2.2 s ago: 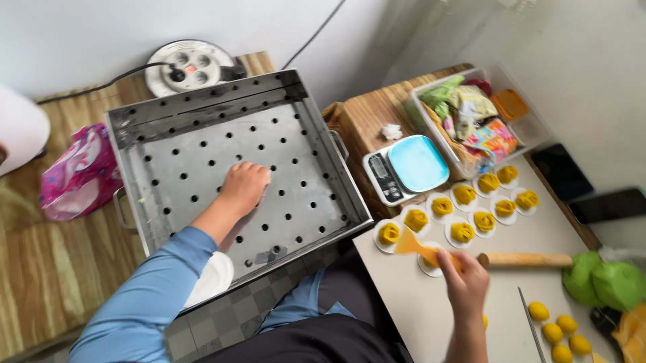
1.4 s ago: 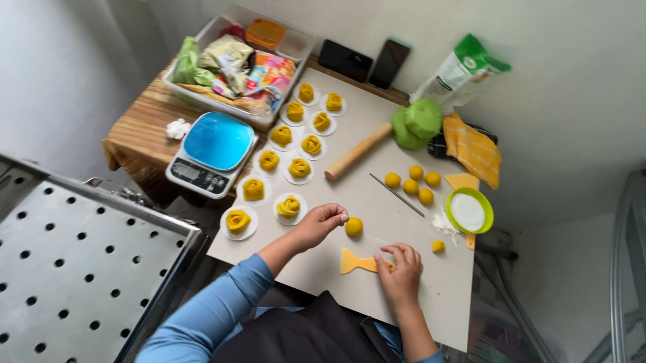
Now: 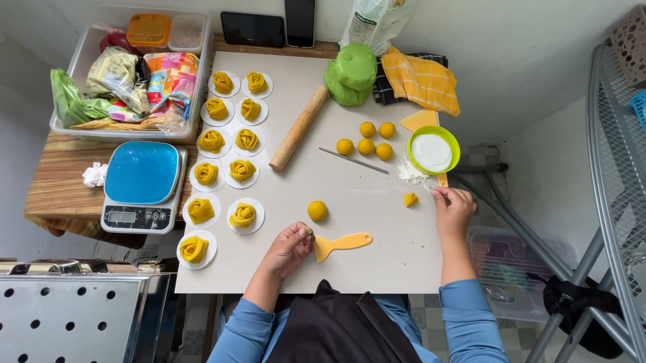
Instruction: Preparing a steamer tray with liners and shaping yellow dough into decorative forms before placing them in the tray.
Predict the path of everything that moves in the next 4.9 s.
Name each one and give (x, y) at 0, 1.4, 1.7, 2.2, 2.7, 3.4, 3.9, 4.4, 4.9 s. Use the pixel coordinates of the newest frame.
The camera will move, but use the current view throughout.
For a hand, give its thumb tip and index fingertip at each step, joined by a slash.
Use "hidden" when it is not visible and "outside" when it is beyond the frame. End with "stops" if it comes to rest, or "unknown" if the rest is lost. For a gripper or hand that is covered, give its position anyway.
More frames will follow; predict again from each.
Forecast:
left hand: (307, 229)/(307, 234) (295, 227)/(296, 231) (300, 228)/(299, 231) (299, 228)/(306, 230) (286, 226)/(311, 224) (285, 227)/(311, 218) (285, 227)/(310, 217) (276, 221)/(303, 214) (276, 215)/(304, 210)
right hand: (432, 191)/(437, 192) (296, 239)/(296, 231) (300, 235)/(294, 229) (302, 235)/(296, 231) (302, 232)/(300, 231) (303, 227)/(297, 221) (312, 215)/(310, 206) (356, 70)/(359, 68) (342, 85)/(347, 84)

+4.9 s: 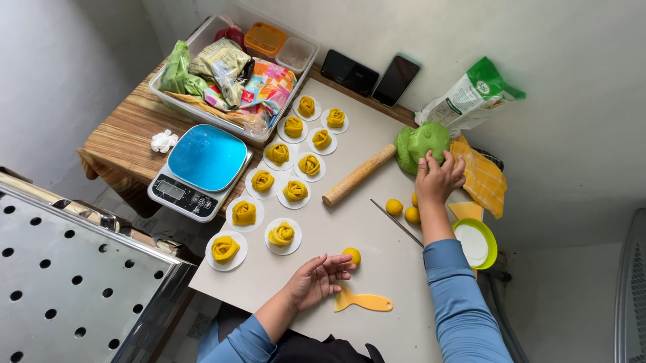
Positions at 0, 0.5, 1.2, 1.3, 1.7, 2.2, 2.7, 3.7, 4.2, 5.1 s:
stack of white paper liners: hidden hidden outside outside outside outside outside outside (328, 289) (324, 290)
left hand: (326, 255)/(351, 259) (324, 260)/(348, 262) (301, 295)/(318, 286) (266, 328)/(280, 306) outside outside outside outside (328, 293)/(322, 286) (325, 293)/(316, 277)
right hand: (423, 158)/(426, 158) (392, 198)/(415, 179) (374, 291)/(376, 290) (374, 290)/(378, 288) (374, 284)/(378, 280) (372, 284)/(375, 279) (369, 290)/(371, 285) (368, 290)/(370, 289) (346, 291)/(355, 268) (341, 292)/(339, 289)

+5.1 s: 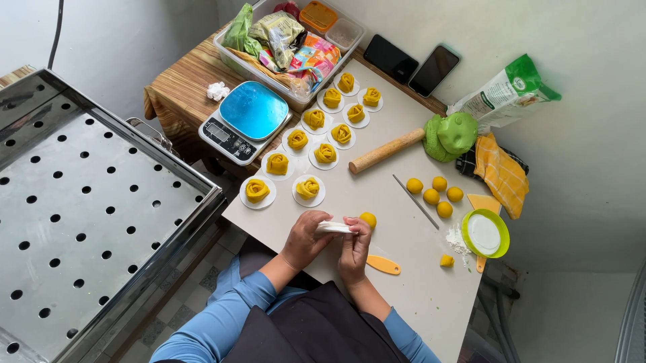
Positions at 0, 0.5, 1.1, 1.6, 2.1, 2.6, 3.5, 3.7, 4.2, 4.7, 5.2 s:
left hand: (336, 234)/(330, 217) (325, 238)/(331, 213) (323, 235)/(325, 205) (323, 234)/(327, 209) (326, 237)/(331, 215) (326, 236)/(330, 217) (324, 234)/(328, 221) (321, 232)/(325, 217) (325, 241)/(326, 212) (321, 226)/(322, 207) (316, 230)/(320, 208)
right hand: (351, 233)/(350, 230) (343, 235)/(347, 224) (340, 234)/(351, 221) (353, 231)/(358, 224) (349, 234)/(348, 233) (366, 223)/(365, 221) (378, 215)/(379, 213) (367, 215)/(364, 215) (362, 225)/(348, 215) (334, 233)/(351, 217) (342, 230)/(351, 226)

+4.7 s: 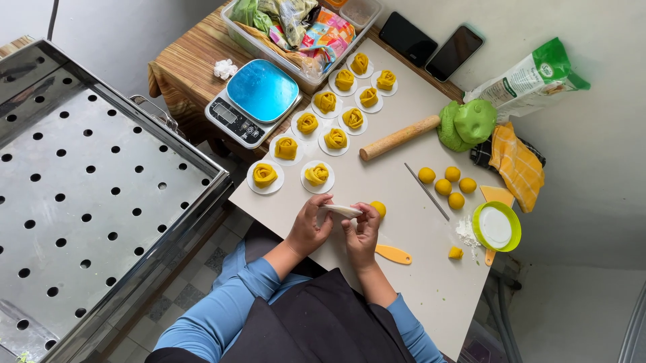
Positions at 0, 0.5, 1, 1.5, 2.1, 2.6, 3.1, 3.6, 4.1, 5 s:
left hand: (330, 214)/(332, 194) (325, 218)/(330, 195) (331, 215)/(332, 204) (332, 219)/(334, 205) (333, 221)/(334, 207) (332, 223)/(335, 208) (334, 223)/(336, 206) (334, 222)/(336, 205) (335, 220)/(336, 205) (335, 219)/(336, 199)
right hand: (343, 221)/(362, 205) (352, 218)/(361, 214) (345, 218)/(356, 209) (342, 223)/(360, 202) (344, 236)/(352, 221) (336, 237)/(350, 213) (338, 234)/(353, 209) (344, 231)/(360, 206) (345, 230)/(364, 204) (349, 225)/(352, 216)

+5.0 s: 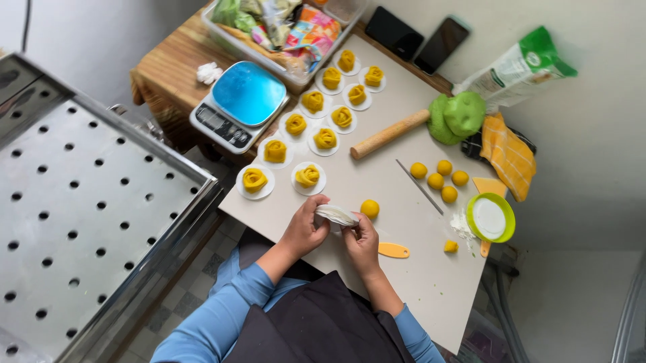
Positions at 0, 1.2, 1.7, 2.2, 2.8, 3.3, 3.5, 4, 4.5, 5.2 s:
stack of white paper liners: (337, 216) (492, 208) (478, 211) stops
yellow dough rose on liner: (307, 177) (307, 177) (307, 177) (300, 184) (269, 233) (260, 234) (222, 212) (55, 122) (45, 101) (36, 107)
left hand: (328, 220)/(328, 200) (326, 212)/(334, 203) (314, 205)/(317, 198) (258, 229)/(262, 221) (245, 232)/(256, 227) (239, 226)/(257, 224) (191, 206)/(214, 199) (31, 131)/(24, 120) (12, 107)/(8, 95) (47, 119)/outside
right hand: (343, 225)/(345, 216) (474, 218)/(496, 208) (326, 213)/(332, 192) (296, 196)/(306, 165) (265, 249)/(263, 212) (259, 255)/(263, 217) (270, 250)/(283, 208) (282, 231)/(293, 197) stops

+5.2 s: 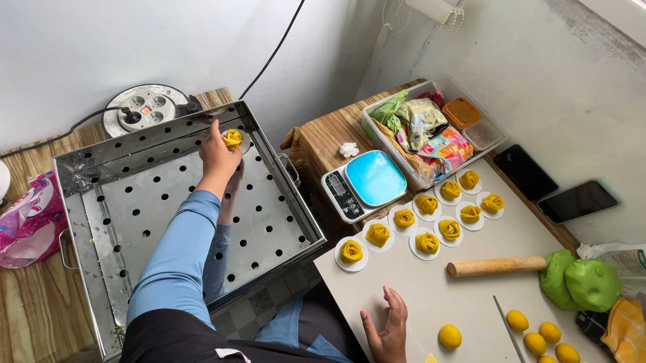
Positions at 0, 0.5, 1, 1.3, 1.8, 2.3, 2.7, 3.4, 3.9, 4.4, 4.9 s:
yellow dough rose on liner: (351, 252) (351, 252) (351, 252) (347, 258) (327, 296) (322, 272) (258, 171) (256, 164) (254, 166) stops
left hand: (235, 149)/(216, 121) (237, 149)/(220, 117) (328, 284)/(339, 273) (314, 295)/(321, 292) (313, 283)/(324, 289) (306, 266)/(316, 263) (244, 173)/(242, 167) (239, 170)/(241, 158) (237, 171)/(237, 159) (249, 171)/(243, 161) (337, 297)/(346, 294)
right hand: (364, 315)/(387, 290) (364, 312)/(385, 288) (346, 269)/(367, 242) (340, 268)/(354, 239) (322, 311)/(331, 275) (362, 305)/(389, 274) (377, 291)/(400, 271) (377, 290)/(398, 269) (377, 289)/(397, 269) (378, 289)/(395, 269) (367, 243)/(385, 217)

